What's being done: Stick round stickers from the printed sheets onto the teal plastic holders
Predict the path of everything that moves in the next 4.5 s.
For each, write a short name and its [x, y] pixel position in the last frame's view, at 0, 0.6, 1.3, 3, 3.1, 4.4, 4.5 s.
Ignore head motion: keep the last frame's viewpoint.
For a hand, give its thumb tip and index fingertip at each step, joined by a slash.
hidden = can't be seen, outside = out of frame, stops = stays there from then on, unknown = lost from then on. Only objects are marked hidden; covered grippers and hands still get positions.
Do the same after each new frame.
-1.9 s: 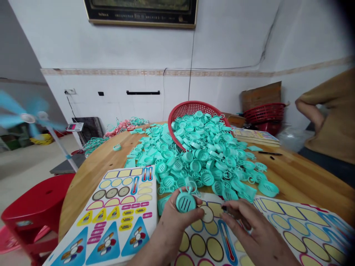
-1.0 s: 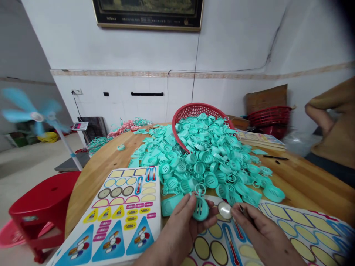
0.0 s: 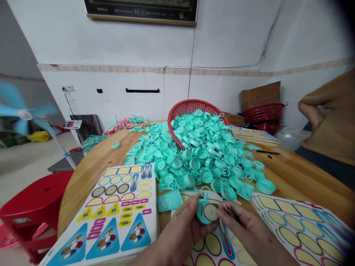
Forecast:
teal round plastic holder: [206, 211] [207, 208] [207, 208] hidden [207, 209] [212, 218] [212, 218]
right hand: [216, 207]/[217, 215] [215, 208]/[214, 214] [215, 210]/[214, 216] [217, 216]/[213, 216] [218, 217]/[213, 217] [217, 205]/[212, 209] [217, 205]/[212, 210]

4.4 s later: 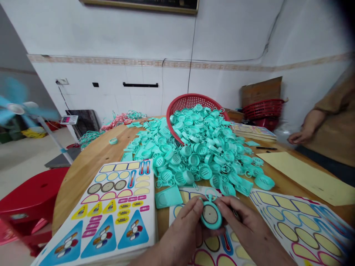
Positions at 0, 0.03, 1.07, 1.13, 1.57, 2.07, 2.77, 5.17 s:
teal round plastic holder: [211, 215] [211, 215] [209, 218] [211, 220] [236, 225] [254, 235] [276, 249] [276, 249]
round beige dial sticker: [210, 214] [210, 214] [212, 216] [213, 215] [231, 217] hidden hidden [284, 255]
printed sticker sheet: [212, 250] [212, 250] [212, 250] [212, 250] [212, 250] [212, 250] outside hidden
left hand: [203, 201]/[213, 199] [203, 201]/[213, 198] [218, 216]/[219, 202] [218, 217]/[218, 200] [223, 221]/[213, 201] [177, 182]/[176, 176] [189, 189]/[190, 189] [181, 183]/[178, 183]
right hand: [216, 202]/[211, 206] [216, 202]/[211, 206] [212, 206]/[210, 205] [211, 204]/[210, 203] [239, 194]/[236, 202] unknown

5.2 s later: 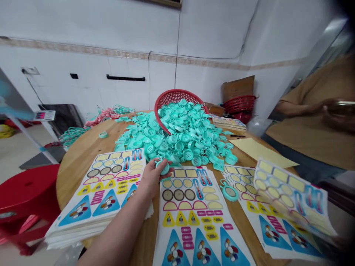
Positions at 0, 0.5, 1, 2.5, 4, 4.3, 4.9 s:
teal round plastic holder: [163, 167] [168, 172] [176, 176] [179, 176] [174, 170] [177, 172] [183, 174]
round beige dial sticker: [190, 194] [190, 194] [190, 194] [188, 175] [190, 172] [191, 170] [186, 174]
left hand: [168, 160]/[166, 161] [175, 165]/[172, 167] [179, 168]/[179, 170] [177, 165]/[182, 169] [181, 167]/[179, 165] [180, 165]/[181, 165] [173, 163]/[186, 165]

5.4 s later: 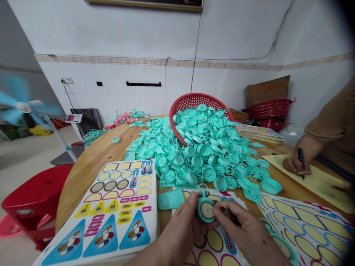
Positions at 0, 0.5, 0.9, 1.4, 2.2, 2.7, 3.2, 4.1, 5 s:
teal round plastic holder: [206, 210] [207, 211] [207, 211] [206, 210] [211, 204] [258, 212] hidden hidden [254, 208]
round beige dial sticker: [207, 211] [207, 211] [207, 212] [207, 212] [213, 207] [258, 211] hidden hidden [254, 207]
teal round plastic holder: hidden hidden hidden hidden hidden hidden [221, 184] [197, 209] [190, 197]
left hand: [196, 192]/[209, 194] [198, 195]/[209, 195] [198, 196]/[209, 195] [205, 202]/[212, 197] [213, 208]/[203, 187] [177, 181]/[171, 173] [171, 177]/[167, 172] [206, 205]/[204, 203] [187, 185]/[192, 183]
right hand: [212, 208]/[212, 214] [214, 210]/[213, 213] [215, 212]/[214, 214] [219, 215]/[216, 205] [220, 202]/[213, 198] [264, 208]/[255, 202] [217, 188]/[222, 190] [206, 194]/[208, 207] [202, 210]/[199, 206]

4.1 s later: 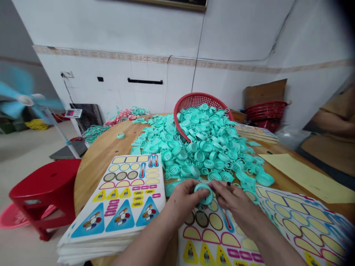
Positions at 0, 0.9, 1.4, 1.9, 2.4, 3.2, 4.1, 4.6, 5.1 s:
teal round plastic holder: [203, 194] [197, 184] [197, 199] [199, 199] [198, 198] [198, 198] [211, 197] [213, 198] [218, 204]
round beige dial sticker: [202, 219] [202, 219] [202, 219] [202, 219] [202, 219] [203, 220] [223, 204] [222, 204] [219, 205]
left hand: [212, 189]/[209, 189] [195, 174]/[198, 173] [201, 189]/[199, 190] [200, 191]/[200, 190] [199, 190]/[199, 190] [202, 189]/[199, 189] [220, 201]/[215, 188] [212, 190]/[215, 186] [207, 188]/[215, 191]
right hand: [211, 181]/[213, 193] [208, 195]/[204, 193] [212, 210]/[212, 213] [211, 210]/[212, 215] [211, 210]/[214, 216] [209, 215]/[214, 218] [229, 200]/[234, 206] [227, 200]/[232, 207] [224, 203]/[231, 208]

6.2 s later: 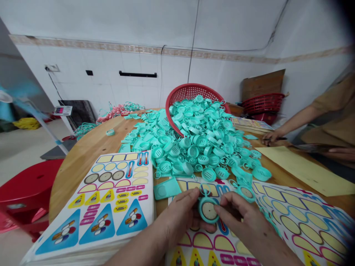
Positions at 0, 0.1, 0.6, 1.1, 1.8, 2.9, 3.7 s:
teal round plastic holder: [209, 210] [208, 210] [207, 213] [207, 214] [207, 215] [206, 211] [214, 205]
round beige dial sticker: [209, 211] [209, 211] [208, 213] [207, 214] [207, 215] [207, 213] [216, 206]
left hand: [200, 189]/[212, 196] [200, 188]/[211, 197] [203, 191]/[211, 200] [204, 191]/[209, 203] [205, 191]/[210, 203] [213, 208]/[211, 205] [217, 216]/[198, 182]
right hand: [215, 206]/[221, 210] [215, 206]/[221, 210] [214, 209]/[220, 212] [213, 209]/[220, 212] [212, 209]/[219, 212] [212, 206]/[218, 208] [221, 201]/[214, 200]

